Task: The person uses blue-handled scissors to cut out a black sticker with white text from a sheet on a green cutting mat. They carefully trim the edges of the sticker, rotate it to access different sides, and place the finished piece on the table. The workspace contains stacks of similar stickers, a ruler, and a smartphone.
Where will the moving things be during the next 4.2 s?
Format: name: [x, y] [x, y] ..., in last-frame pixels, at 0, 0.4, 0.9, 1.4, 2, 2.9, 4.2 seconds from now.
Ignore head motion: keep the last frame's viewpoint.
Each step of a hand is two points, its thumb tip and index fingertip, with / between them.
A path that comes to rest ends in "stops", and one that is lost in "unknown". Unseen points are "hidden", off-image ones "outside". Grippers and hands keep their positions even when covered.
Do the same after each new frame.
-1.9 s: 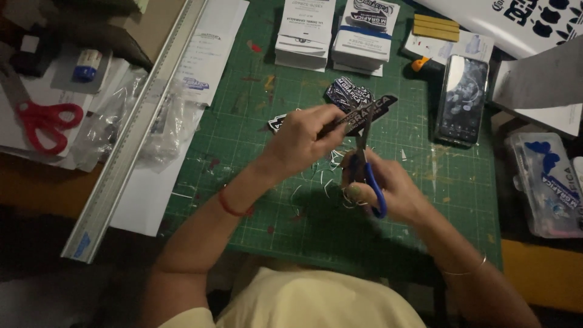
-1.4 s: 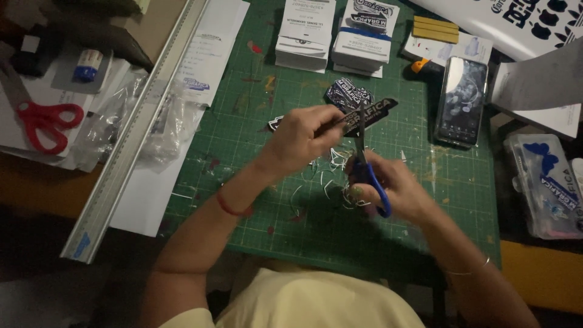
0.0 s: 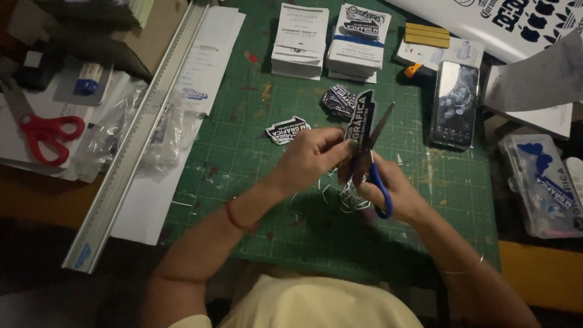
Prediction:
blue-handled scissors: [367, 159] [367, 158] [368, 155] [373, 155] [384, 146] [363, 153] [360, 158]
black sticker with white text: [360, 125] [360, 126] [361, 130] [364, 135] [369, 139] [349, 141] [343, 146]
left hand: [357, 148]/[352, 165] [354, 143]/[347, 164] [357, 147]/[350, 165] [362, 153]/[354, 172] [361, 158]/[364, 158] [340, 139]/[354, 129] [351, 140]/[354, 140]
right hand: [345, 190]/[345, 179] [348, 190]/[350, 185] [346, 186]/[349, 180] [348, 183]/[354, 181] [358, 171]/[358, 172] [340, 180]/[347, 168] [341, 191]/[339, 174]

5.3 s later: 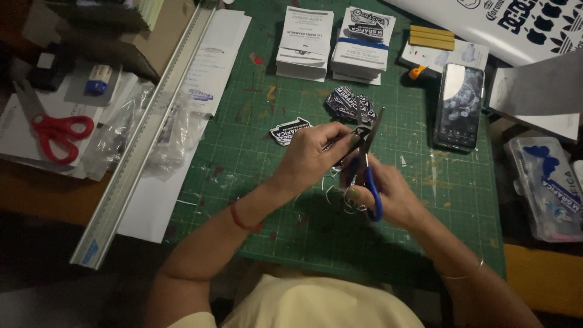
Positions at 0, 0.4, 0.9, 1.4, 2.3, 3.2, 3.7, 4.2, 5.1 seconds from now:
blue-handled scissors: [363, 159] [359, 163] [355, 164] [368, 159] [369, 157] [430, 132] [370, 157] [363, 159] [365, 159]
black sticker with white text: [348, 146] [342, 147] [335, 150] [354, 160] [357, 162] [376, 148] [333, 127] [338, 132] [339, 137]
left hand: [354, 139]/[357, 141] [345, 146]/[349, 148] [337, 150]/[342, 151] [355, 147]/[361, 158] [360, 147]/[361, 163] [359, 199]/[369, 145] [353, 143]/[348, 158] [359, 143]/[356, 161] [356, 143]/[354, 167]
right hand: [341, 193]/[344, 177] [345, 198]/[347, 187] [348, 200]/[350, 189] [353, 197]/[350, 192] [348, 190]/[347, 180] [402, 145]/[397, 148] [349, 190]/[351, 170] [341, 195]/[348, 186] [343, 192]/[348, 185]

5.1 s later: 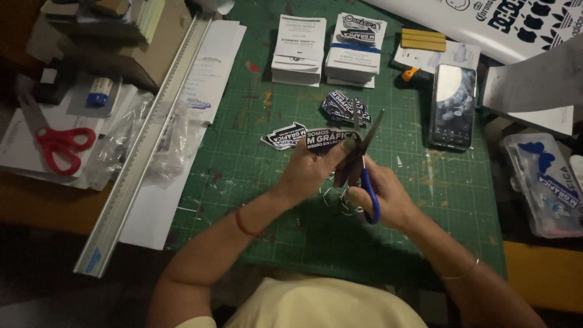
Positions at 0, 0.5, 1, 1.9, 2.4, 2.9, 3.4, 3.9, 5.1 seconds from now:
black sticker with white text: [332, 139] [329, 135] [329, 135] [331, 122] [332, 124] [336, 128] [336, 129] [337, 125] [340, 132]
left hand: [349, 145]/[347, 168] [345, 146]/[350, 158] [348, 145]/[342, 160] [338, 139]/[338, 153] [341, 136]/[336, 152] [346, 139]/[338, 156] [350, 135]/[340, 153] [346, 139]/[341, 153] [341, 151]/[333, 159]
right hand: [338, 194]/[343, 186] [340, 197]/[344, 190] [346, 200]/[344, 190] [347, 192]/[345, 181] [341, 201]/[340, 186] [341, 205]/[341, 188] [343, 203]/[341, 189] [343, 197]/[343, 186] [344, 213]/[339, 194]

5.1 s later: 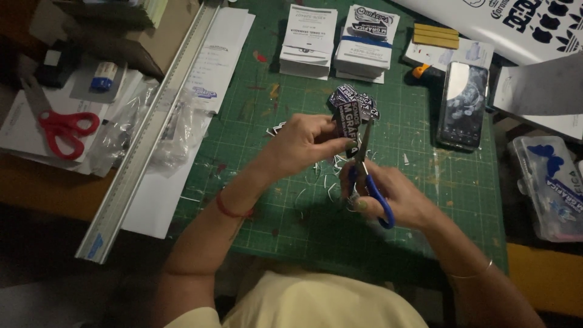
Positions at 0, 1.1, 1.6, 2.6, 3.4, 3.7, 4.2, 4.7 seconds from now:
blue-handled scissors: [360, 165] [361, 164] [362, 162] [363, 162] [365, 158] [369, 159] stops
black sticker with white text: [350, 127] [352, 129] [352, 129] [354, 130] [357, 131] [358, 133] [364, 142] [360, 144]
left hand: [350, 146]/[340, 153] [351, 146]/[343, 154] [357, 151]/[337, 166] [357, 154]/[335, 167] [359, 156]/[339, 163] [357, 138]/[347, 152] [366, 141]/[361, 155] [356, 143]/[346, 160]
right hand: [350, 209]/[344, 189] [348, 203]/[345, 189] [349, 202]/[349, 188] [349, 201]/[348, 189] [352, 199]/[351, 185] [356, 198]/[355, 185] [351, 195]/[354, 185] [361, 201]/[357, 189]

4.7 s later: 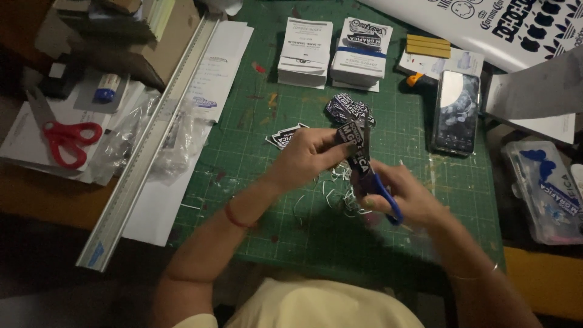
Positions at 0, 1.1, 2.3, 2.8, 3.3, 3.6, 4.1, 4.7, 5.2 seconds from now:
blue-handled scissors: [367, 167] [369, 164] [366, 172] [365, 170] [365, 170] [366, 169] [368, 170] [372, 172] [421, 147]
black sticker with white text: [355, 150] [363, 155] [352, 165] [353, 168] [354, 172] [357, 174] [355, 178] [354, 185] [335, 112]
left hand: [352, 149]/[343, 166] [358, 151]/[359, 169] [347, 165]/[339, 177] [349, 166]/[338, 179] [350, 170]/[343, 183] [354, 171]/[347, 184] [354, 174]/[341, 186] [347, 183]/[335, 192] [333, 110]/[342, 87]
right hand: [357, 206]/[354, 195] [355, 198]/[357, 193] [358, 215]/[355, 202] [354, 210]/[351, 196] [355, 210]/[350, 195] [356, 207]/[349, 195] [357, 214]/[349, 195] [368, 211]/[364, 197] [418, 182]/[399, 172]

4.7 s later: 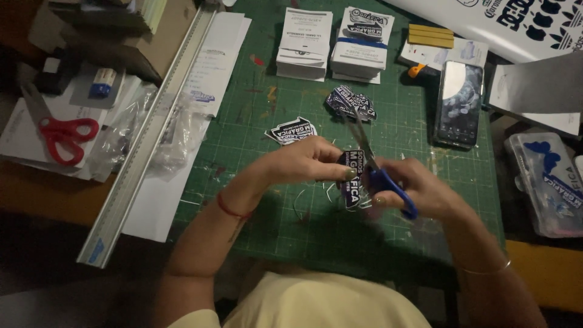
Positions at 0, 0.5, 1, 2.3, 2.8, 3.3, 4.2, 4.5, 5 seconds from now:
blue-handled scissors: [373, 166] [423, 140] [414, 130] [400, 133] [398, 136] [382, 138] [358, 157] stops
black sticker with white text: [354, 179] [336, 104] hidden [351, 103] stops
black sticker with white text and white border: [291, 130] [291, 130] [291, 130] [291, 130] [301, 123] [337, 136] [350, 138] [338, 137] [339, 139]
left hand: [347, 177]/[335, 187] [333, 102]/[342, 79] [357, 101]/[356, 80] [298, 130]/[299, 113] [300, 130]/[301, 113] [333, 143]/[335, 138] [356, 133]/[348, 153] [351, 134]/[345, 151] [353, 133]/[352, 148]
right hand: [369, 205]/[365, 191] [420, 176]/[400, 166] [399, 155]/[395, 147] [389, 159]/[385, 151] [388, 160]/[383, 150] [366, 164]/[365, 149] [346, 195]/[348, 180] [343, 198]/[350, 187] [341, 192]/[346, 184]

